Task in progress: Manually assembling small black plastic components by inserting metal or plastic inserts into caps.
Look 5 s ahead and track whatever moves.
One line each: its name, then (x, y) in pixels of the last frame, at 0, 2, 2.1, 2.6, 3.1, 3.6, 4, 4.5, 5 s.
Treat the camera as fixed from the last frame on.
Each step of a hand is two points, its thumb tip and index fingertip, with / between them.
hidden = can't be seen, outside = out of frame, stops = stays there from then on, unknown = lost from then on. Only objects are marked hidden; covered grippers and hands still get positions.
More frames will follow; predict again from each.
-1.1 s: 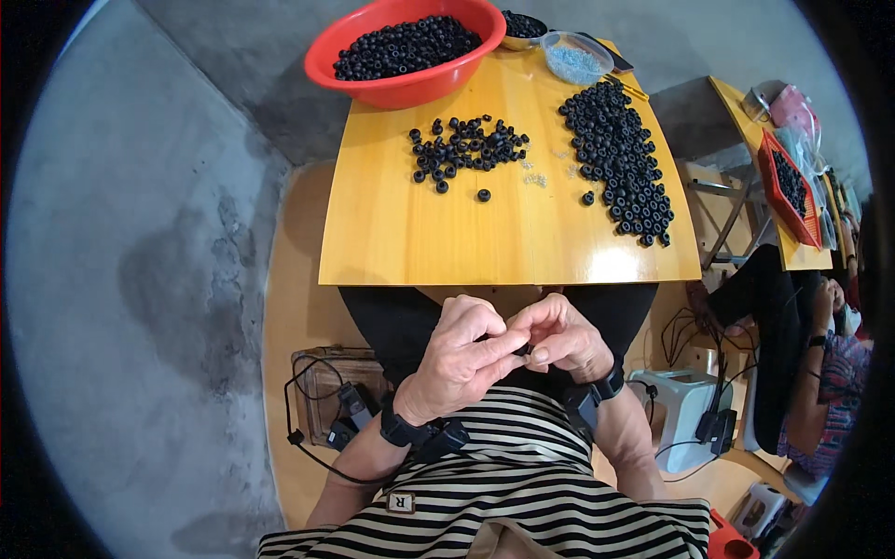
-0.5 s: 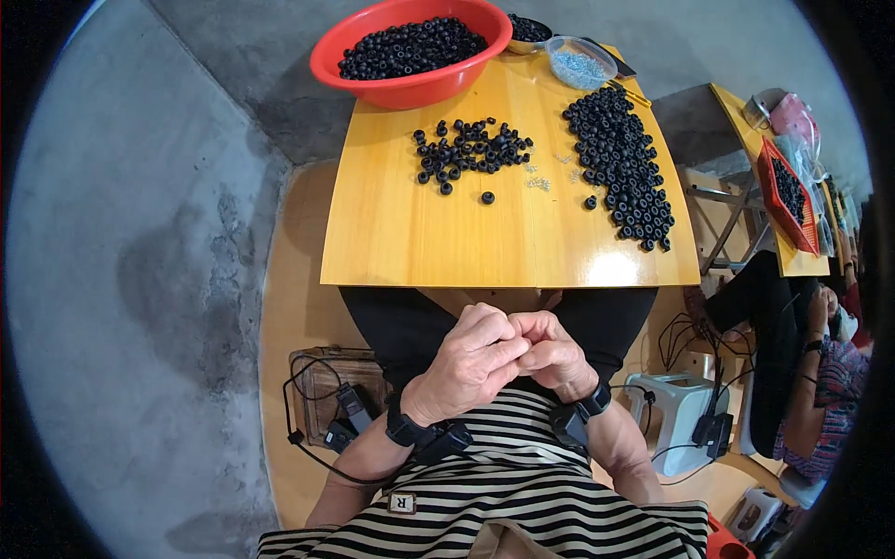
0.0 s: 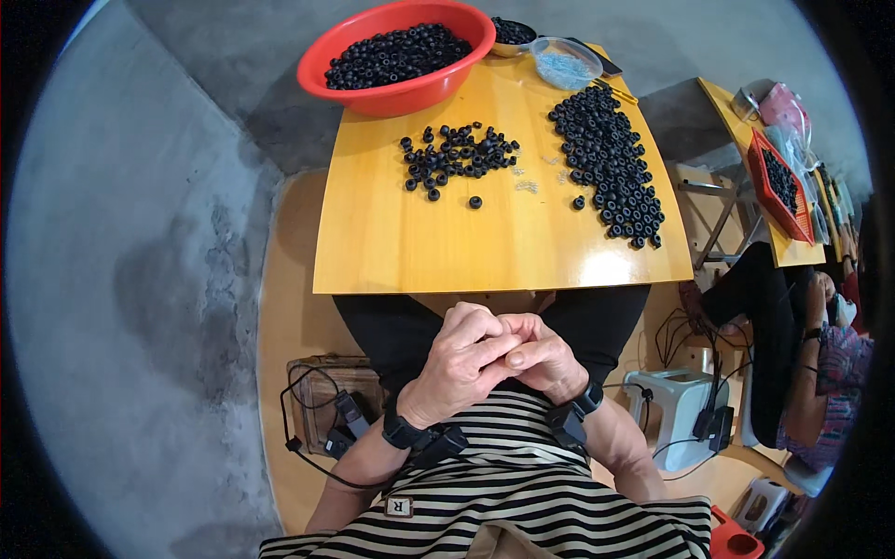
black plastic cap: hidden hidden hidden (495, 336) (496, 337) (496, 341) (494, 338) (498, 340) (507, 351)
left hand: (516, 360)/(517, 342) (497, 347)/(502, 324) (497, 346)/(501, 323) (498, 347)/(499, 323) (497, 352)/(497, 323) (500, 356)/(499, 324) (497, 353)/(496, 320) (496, 356)/(497, 325) (501, 364)/(508, 338)
right hand: (504, 356)/(509, 348) (498, 336)/(506, 337) (498, 337)/(506, 339) (505, 338)/(509, 328) (516, 343)/(514, 326) (513, 351)/(513, 333) (510, 349)/(513, 331) (511, 352)/(515, 338) (513, 362)/(520, 345)

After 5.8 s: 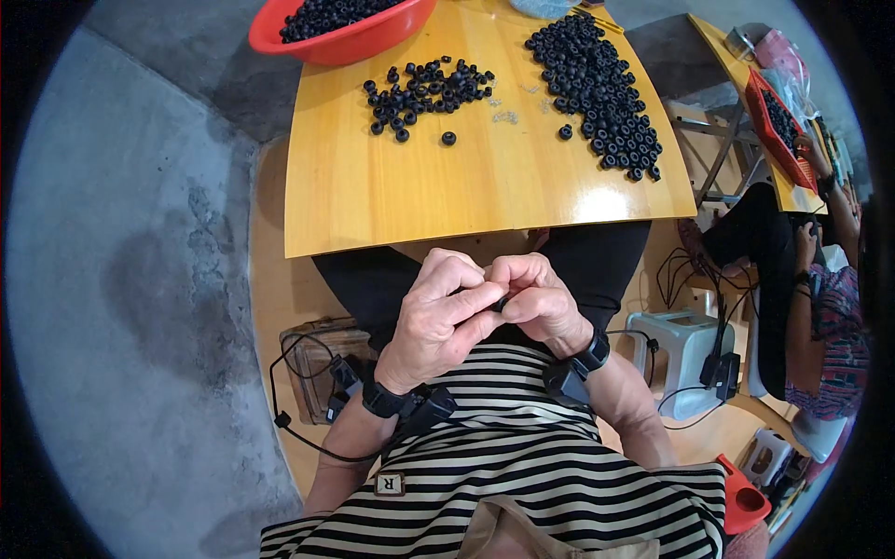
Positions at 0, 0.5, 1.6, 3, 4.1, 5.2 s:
black plastic cap: (447, 138) (447, 138) (447, 138) (449, 139) (452, 221) (451, 217)
left hand: (499, 319)/(507, 287) (506, 318)/(510, 301) (486, 293)/(492, 262) (434, 237)/(427, 221) (460, 237)/(456, 211) (460, 230)/(456, 209)
right hand: (500, 310)/(506, 303) (495, 314)/(478, 310) (487, 280)/(482, 282) (455, 150)/(458, 134) (474, 221)/(467, 210) (535, 136)/(532, 130)

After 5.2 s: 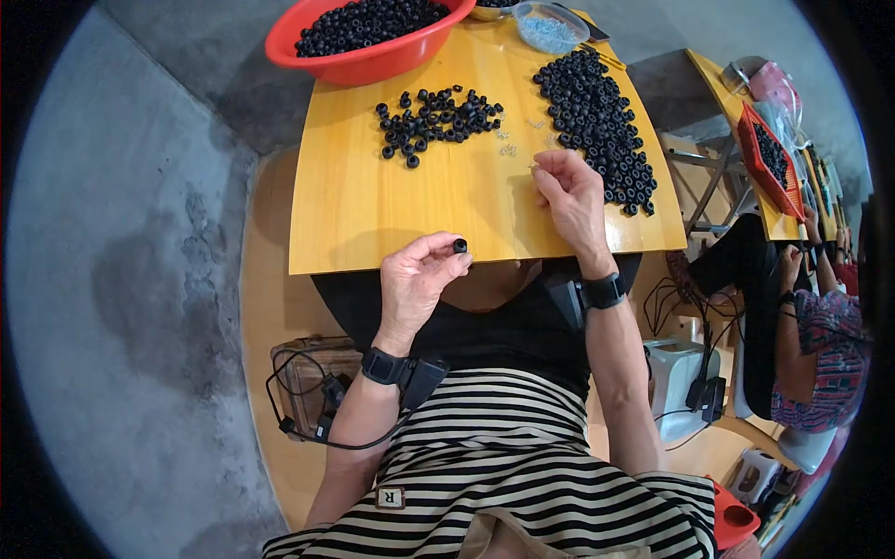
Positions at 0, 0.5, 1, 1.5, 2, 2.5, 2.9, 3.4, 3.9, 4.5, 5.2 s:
black plastic cap: (460, 246) (479, 274) (479, 289) (481, 310) (467, 311) (452, 312) (454, 315) hidden hidden hidden hidden
small metal spring: (533, 166) (503, 265) (490, 292) (498, 294) (491, 294) (498, 297) (494, 306) (498, 313) (497, 305) (489, 285) (495, 292)
small metal spring: hidden hidden hidden (504, 298) (496, 295) (500, 299) (498, 310) (501, 317) (501, 306) (513, 223) (519, 156)
left hand: (463, 258)/(460, 237) (479, 291)/(475, 263) (482, 308)/(478, 276) (481, 326)/(483, 290) (471, 296)/(488, 282) (486, 301)/(488, 292) (484, 307)/(487, 299) (486, 311)/(495, 312) (485, 310)/(496, 303) (482, 290)/(493, 283) (480, 288)/(498, 296)
right hand: (537, 170)/(535, 164) (520, 262)/(514, 259) (504, 291)/(498, 284) (506, 311)/(510, 289) (506, 304)/(504, 292) (505, 314)/(512, 301) (498, 321)/(500, 294) (493, 334)/(498, 305) (498, 320)/(500, 296) (536, 180)/(544, 169) (502, 303)/(502, 288)

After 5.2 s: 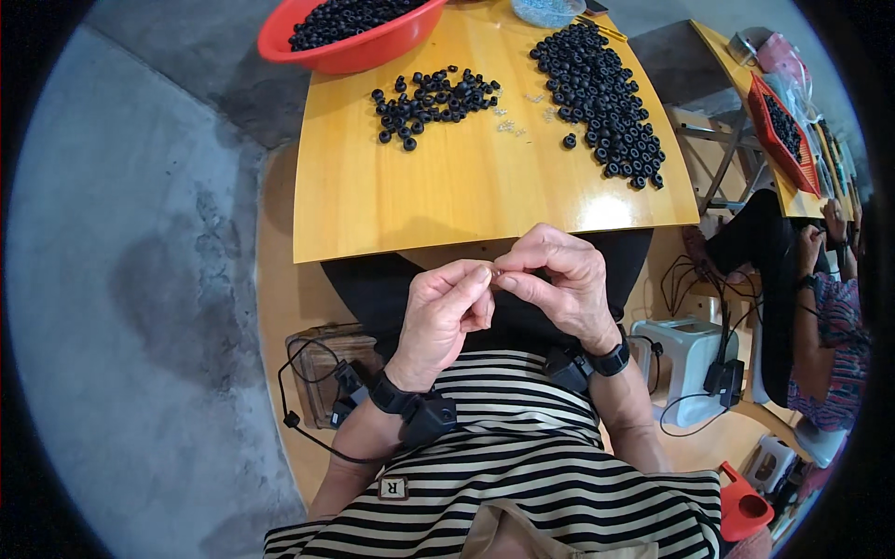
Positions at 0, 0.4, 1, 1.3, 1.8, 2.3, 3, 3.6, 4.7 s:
black plastic cap: hidden (464, 274) (472, 282) (477, 288) (490, 292) (490, 299) (433, 261) (443, 265) (484, 303)
small metal spring: (495, 271) (519, 250) (501, 279) (494, 290) hidden hidden (434, 259) (444, 263) (484, 302)
left hand: (480, 267)/(499, 275) (463, 265)/(479, 252) (474, 291)/(480, 255) (481, 300)/(444, 228) (490, 302)/(471, 232) (497, 311)/(477, 249) (439, 273)/(430, 247) (446, 277)/(440, 255) (485, 320)/(486, 283)
right hand: (502, 283)/(502, 267) (528, 258)/(531, 254) (513, 282)/(516, 278) (504, 294)/(509, 291) (503, 295)/(512, 293) (499, 294)/(495, 295) (455, 167)/(453, 154) (455, 144)/(446, 120) (506, 284)/(504, 264)

